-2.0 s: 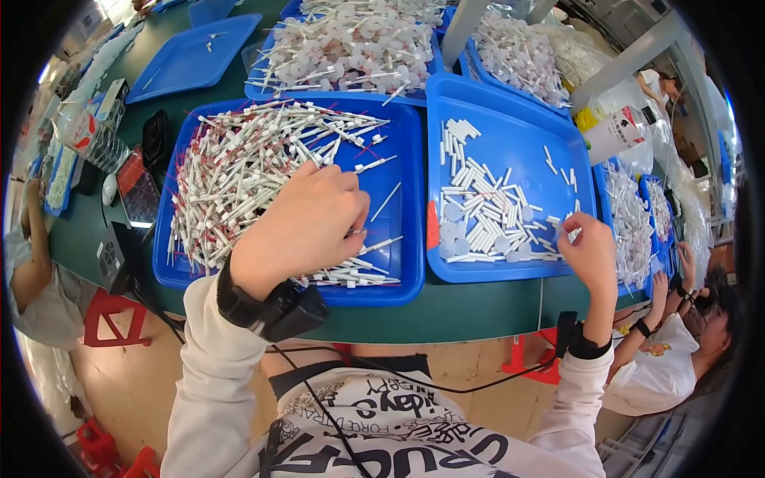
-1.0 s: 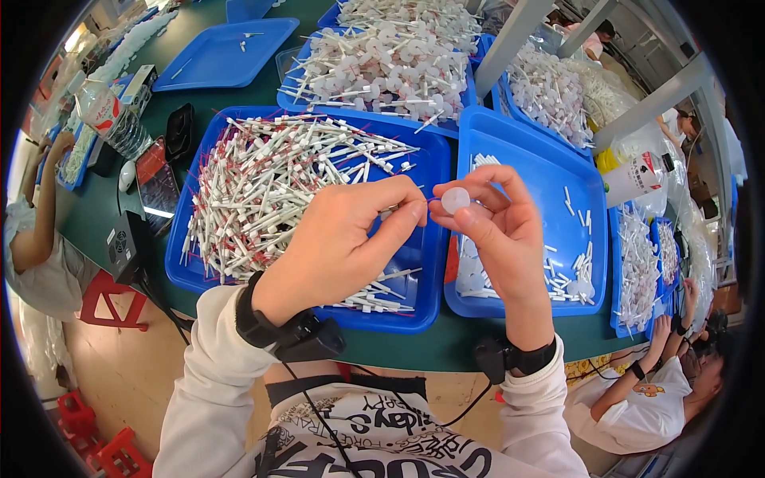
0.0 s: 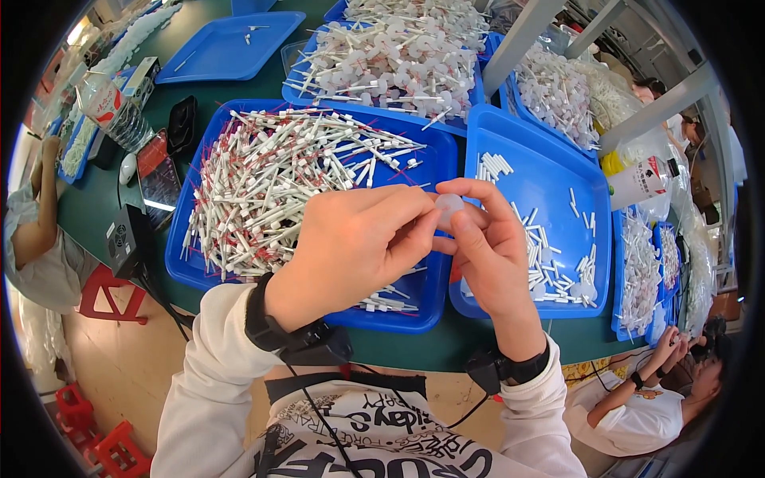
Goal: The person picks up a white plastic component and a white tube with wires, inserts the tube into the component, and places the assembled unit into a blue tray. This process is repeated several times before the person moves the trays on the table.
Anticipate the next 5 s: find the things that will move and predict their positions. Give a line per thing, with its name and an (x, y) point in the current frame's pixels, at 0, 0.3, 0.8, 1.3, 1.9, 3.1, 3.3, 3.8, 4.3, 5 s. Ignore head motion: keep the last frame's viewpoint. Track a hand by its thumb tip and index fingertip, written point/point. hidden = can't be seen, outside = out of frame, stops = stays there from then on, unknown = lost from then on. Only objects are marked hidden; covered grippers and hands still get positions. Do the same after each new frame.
white tube with red wires: hidden hidden hidden (418, 211) (431, 219) hidden hidden hidden hidden hidden
round white plastic component: hidden hidden hidden hidden hidden hidden hidden (582, 292) (582, 279) (511, 244)
white tube with red wires: hidden hidden hidden hidden hidden hidden hidden hidden (406, 194) (431, 206)
left hand: (429, 220)/(426, 213) (420, 218)/(420, 215) (420, 228)/(420, 224) (405, 215)/(424, 196) (402, 230)/(416, 217) (392, 227)/(389, 217) (413, 222)/(409, 209) (365, 233)/(380, 223) (396, 209)/(389, 203) (392, 185)/(418, 191)
right hand: (455, 216)/(441, 185) (450, 222)/(442, 188) (446, 236)/(442, 201) (444, 232)/(445, 198) (442, 236)/(443, 203) (546, 118)/(541, 109) (577, 252)/(579, 236) (576, 295)/(582, 282) (581, 284)/(585, 276) (532, 232)/(516, 227)

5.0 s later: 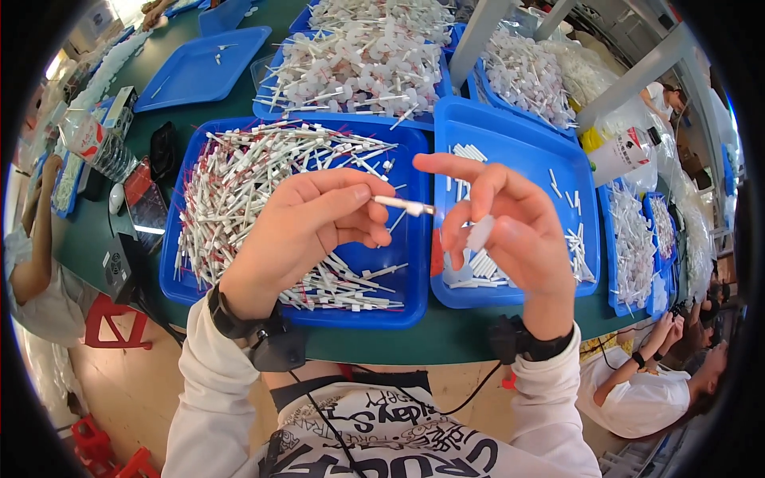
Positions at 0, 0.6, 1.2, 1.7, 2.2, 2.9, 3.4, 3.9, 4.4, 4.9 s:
round white plastic component: (479, 233) (431, 185) (419, 199) (407, 210) (412, 209) (415, 211) (419, 224) (418, 204) hidden hidden
white tube with red wires: (400, 204) (380, 181) (372, 220) (378, 216) (391, 213) (400, 213) (402, 226) (403, 209) (388, 23) hidden
left hand: (360, 188)/(386, 191) (378, 194)/(400, 192) (384, 220)/(391, 224) (388, 225)/(393, 211) (367, 221)/(379, 210) (358, 232)/(382, 205) (369, 242)/(387, 226) (377, 231)/(390, 202) (364, 241)/(364, 233) (375, 200)/(379, 188)
right hand: (498, 219)/(483, 216) (441, 193)/(433, 180) (420, 209)/(419, 167) (403, 232)/(402, 193) (413, 222)/(408, 194) (410, 223)/(404, 196) (420, 234)/(412, 207) (422, 215)/(417, 183) (406, 27)/(413, 18) (567, 190)/(566, 182)

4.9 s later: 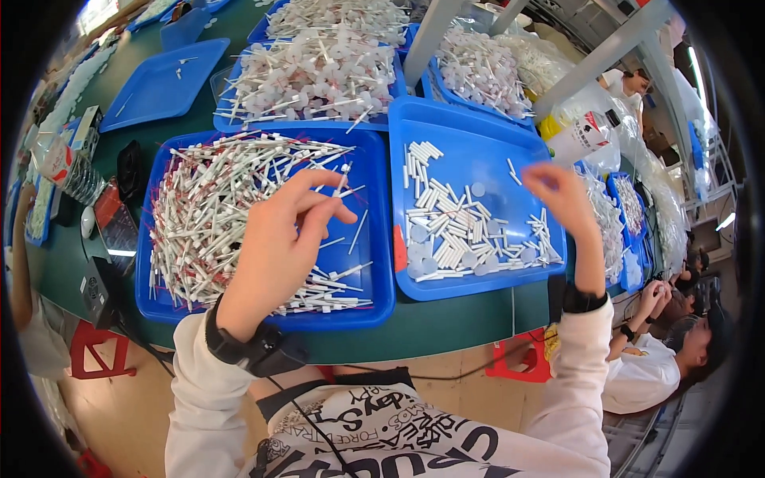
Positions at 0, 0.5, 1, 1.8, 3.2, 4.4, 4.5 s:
round white plastic component: hidden (494, 225) (439, 201) (416, 168) (377, 207) (370, 208) (369, 212)
white tube with red wires: (342, 183) (335, 200) (357, 216) (377, 283) (330, 235) (355, 214) (355, 216)
left hand: (334, 205)/(337, 193) (334, 197)/(344, 198) (333, 205)/(337, 198) (357, 274)/(369, 264) (360, 221)/(363, 225) (339, 219)/(349, 214) (335, 222)/(347, 218)
right hand: (527, 178)/(526, 170) (495, 231)/(496, 216) (448, 206)/(430, 182) (426, 166)/(413, 152) (381, 217)/(374, 188) (375, 223)/(370, 189) (373, 226)/(366, 196)

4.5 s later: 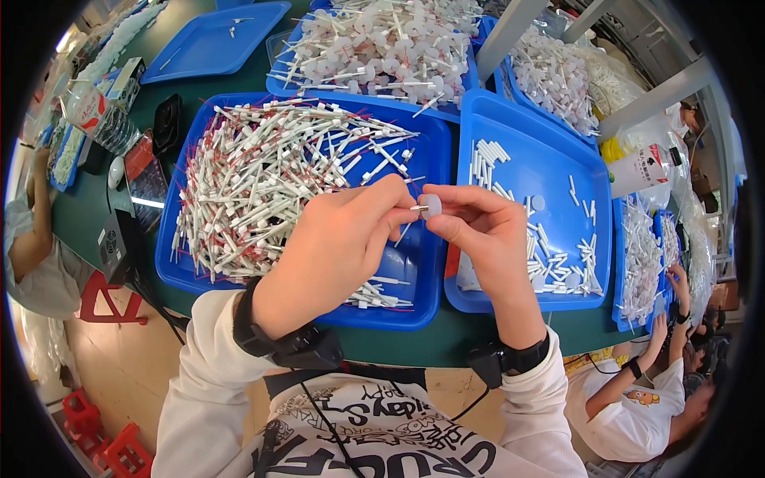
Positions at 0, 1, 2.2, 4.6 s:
white tube with red wires: (415, 208) (448, 167) hidden hidden
left hand: (392, 210)/(405, 208) (487, 266)/(478, 232) (370, 127)/(367, 126) (329, 173)/(336, 167)
right hand: (431, 222)/(428, 189) (471, 190)/(468, 168) (482, 183)/(457, 177) (563, 276)/(572, 264)

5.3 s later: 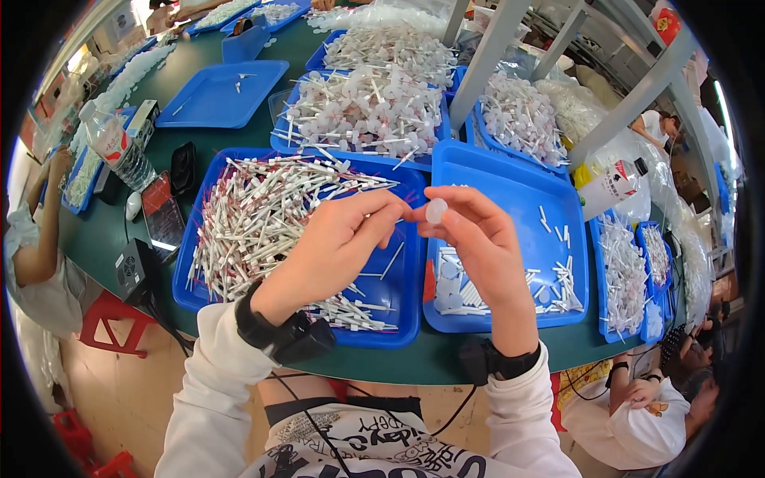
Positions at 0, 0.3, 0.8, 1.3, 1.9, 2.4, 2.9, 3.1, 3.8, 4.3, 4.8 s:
round white plastic component: (436, 212) (438, 215) (434, 216) (415, 234) (415, 237) (413, 236) (410, 235) (403, 233) hidden hidden hidden
white tube with red wires: (400, 206) (412, 223) (412, 227) (402, 230) (391, 233) (400, 236) (402, 236) (394, 236) hidden hidden hidden
left hand: (392, 210)/(405, 215) (395, 229)/(408, 241) (397, 232)/(410, 246) (390, 242)/(388, 244) (388, 246)/(398, 220) (379, 250)/(383, 240) (374, 253)/(382, 239) (377, 255)/(382, 234) (214, 85)/(204, 102) (212, 129)/(211, 112) (207, 118)/(207, 115)
right hand: (443, 215)/(428, 191) (443, 224)/(434, 199) (431, 223)/(432, 198) (414, 249)/(416, 219) (414, 253)/(417, 223) (412, 250)/(413, 225) (407, 243)/(405, 225) (407, 244)/(406, 220) (352, 40)/(366, 30) (419, 61)/(429, 67) (447, 139)/(456, 142)

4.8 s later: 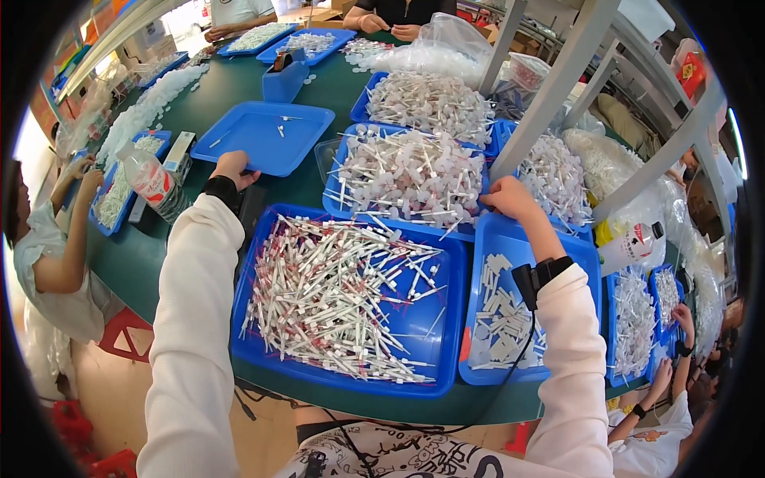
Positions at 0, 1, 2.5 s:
nearly empty blue tray: (264, 136) (256, 71) (239, 70)
blue tray heaped with assembled units: (406, 179) (341, 166) (313, 160)
left hand: (246, 157)/(246, 153) (204, 100)/(203, 103) (189, 91)/(187, 93)
right hand: (483, 199)/(490, 201) (409, 177)/(414, 181) (364, 166)/(375, 174)

